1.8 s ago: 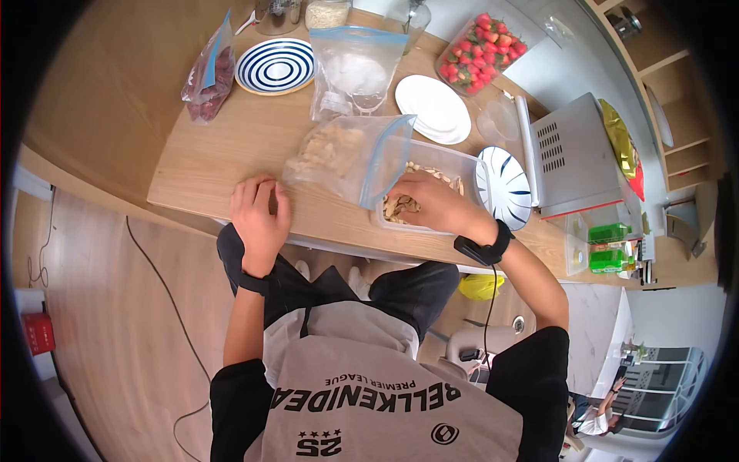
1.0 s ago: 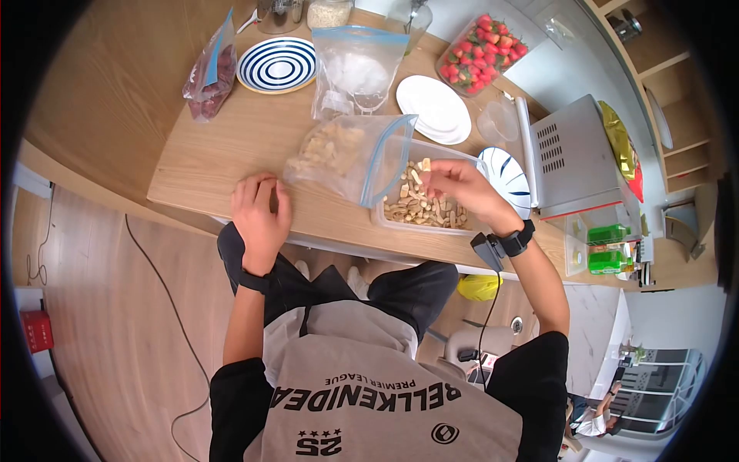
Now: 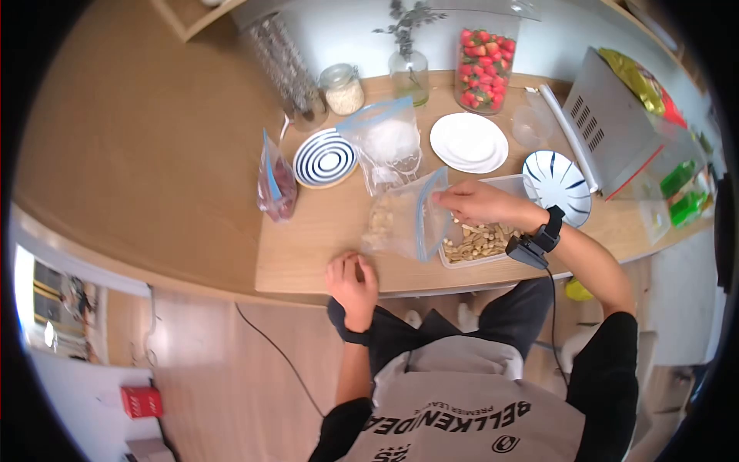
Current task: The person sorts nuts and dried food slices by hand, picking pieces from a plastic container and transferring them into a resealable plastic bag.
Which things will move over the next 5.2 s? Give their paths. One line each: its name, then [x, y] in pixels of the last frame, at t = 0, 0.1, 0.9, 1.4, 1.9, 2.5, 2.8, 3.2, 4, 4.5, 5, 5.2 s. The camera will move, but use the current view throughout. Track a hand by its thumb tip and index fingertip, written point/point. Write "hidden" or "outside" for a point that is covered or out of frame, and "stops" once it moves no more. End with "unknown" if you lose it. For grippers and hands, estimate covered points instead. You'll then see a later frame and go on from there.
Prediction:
clear zip bag of pale dried slices: [406, 219] [406, 219] [406, 219] [406, 219] [406, 213] [421, 212] [420, 227] [408, 236] [415, 236] [415, 236] [407, 226] [402, 225]
left hand: [361, 260]/[359, 257] [362, 259]/[360, 256] [365, 258]/[363, 258] [376, 257]/[348, 240] [395, 252]/[371, 223] [413, 243]/[392, 211] [407, 246]/[386, 223] [405, 257]/[383, 233] [411, 255]/[391, 230] [410, 256]/[388, 230] [412, 258]/[384, 229] [413, 253]/[380, 228]
right hand: [430, 197]/[455, 217] [433, 187]/[445, 209] [492, 229]/[496, 235] [494, 230]/[495, 237] [494, 230]/[495, 236] [492, 227]/[495, 236] [488, 225]/[492, 234] [471, 226]/[477, 236] [472, 234]/[479, 243] [469, 232]/[471, 230] [442, 249]/[436, 239] [436, 249]/[430, 239]

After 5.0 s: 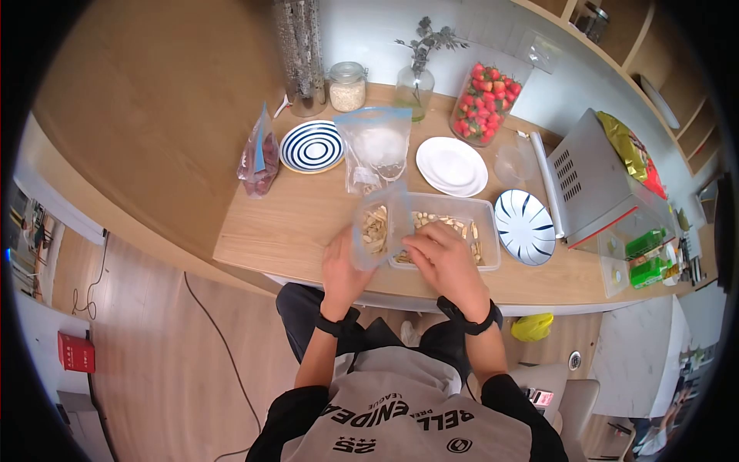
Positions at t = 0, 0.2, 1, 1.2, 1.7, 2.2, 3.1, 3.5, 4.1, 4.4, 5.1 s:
pale dried food slice: hidden hidden hidden hidden hidden [435, 224] [445, 227] [445, 225] [445, 226] [447, 225] [412, 203]
right hand: [410, 253]/[407, 242] [405, 250]/[402, 239] [455, 237]/[451, 225] [429, 241]/[425, 228] [420, 257]/[418, 244] [441, 233]/[438, 226] [450, 226]/[449, 218] [451, 226]/[449, 217] [451, 226]/[449, 215] [452, 225]/[451, 213] [421, 208]/[426, 195]

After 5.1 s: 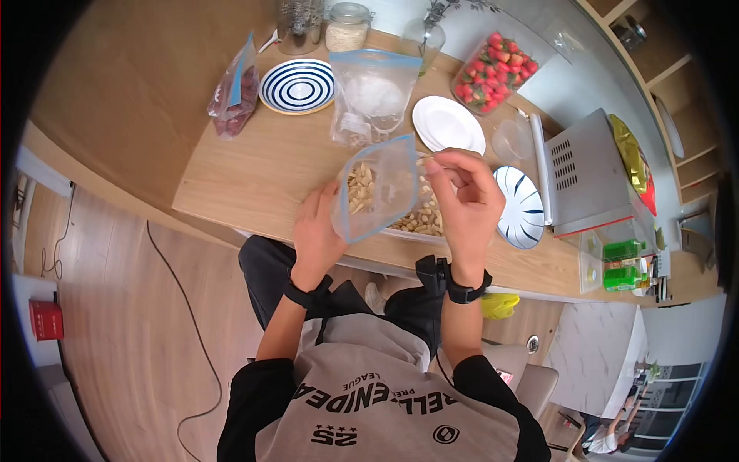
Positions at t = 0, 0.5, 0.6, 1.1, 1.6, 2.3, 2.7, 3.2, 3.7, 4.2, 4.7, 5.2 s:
right hand: [430, 169]/[439, 154] [418, 169]/[419, 154] [419, 168]/[420, 153] [424, 199]/[420, 198] [399, 214]/[397, 217] [401, 212]/[399, 215] [419, 200]/[416, 193] [429, 193]/[427, 181] [452, 187]/[466, 164] [408, 206]/[408, 208] stops

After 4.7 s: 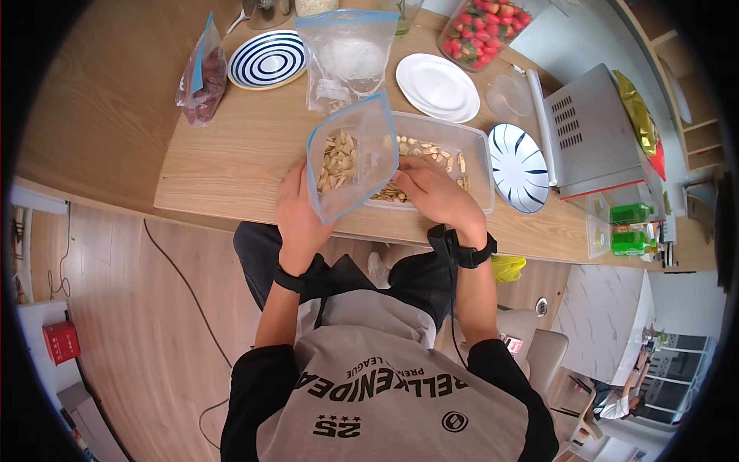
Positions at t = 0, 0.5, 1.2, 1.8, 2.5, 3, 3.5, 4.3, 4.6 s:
right hand: [396, 176]/[392, 176] [396, 174]/[396, 181] [405, 166]/[402, 168] [394, 172]/[394, 183] [395, 178]/[403, 197] [395, 174]/[408, 196] [395, 175]/[408, 193] [395, 178]/[393, 188] [392, 179]/[392, 198]

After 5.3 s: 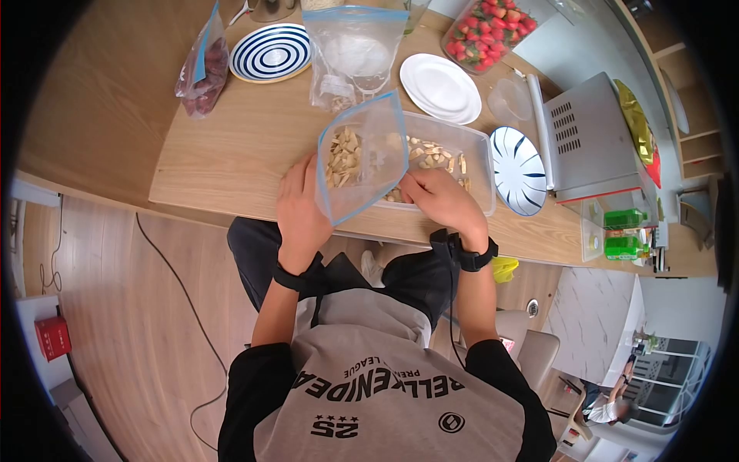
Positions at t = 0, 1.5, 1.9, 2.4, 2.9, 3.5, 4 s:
right hand: [399, 177]/[412, 199] [402, 173]/[418, 193] [400, 168]/[415, 193] [401, 171]/[414, 186] [407, 169]/[415, 182] [441, 152]/[427, 136] [441, 155]/[433, 132]

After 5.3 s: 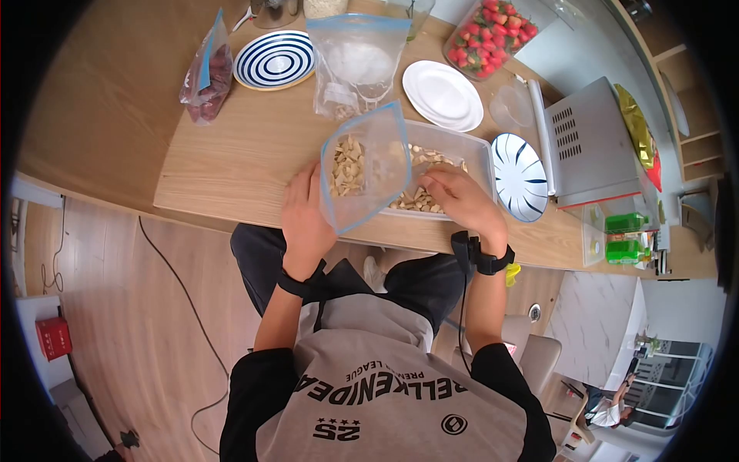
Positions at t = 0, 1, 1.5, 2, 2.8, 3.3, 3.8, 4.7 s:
pale dried food slice: hidden [434, 191] [436, 175] hidden hidden hidden hidden hidden
right hand: [428, 181]/[423, 183] [430, 177]/[434, 194] [442, 188]/[426, 172] [446, 175]/[436, 165] [444, 163]/[440, 155] [414, 186]/[409, 182] [410, 192]/[423, 203] [435, 176]/[424, 160]

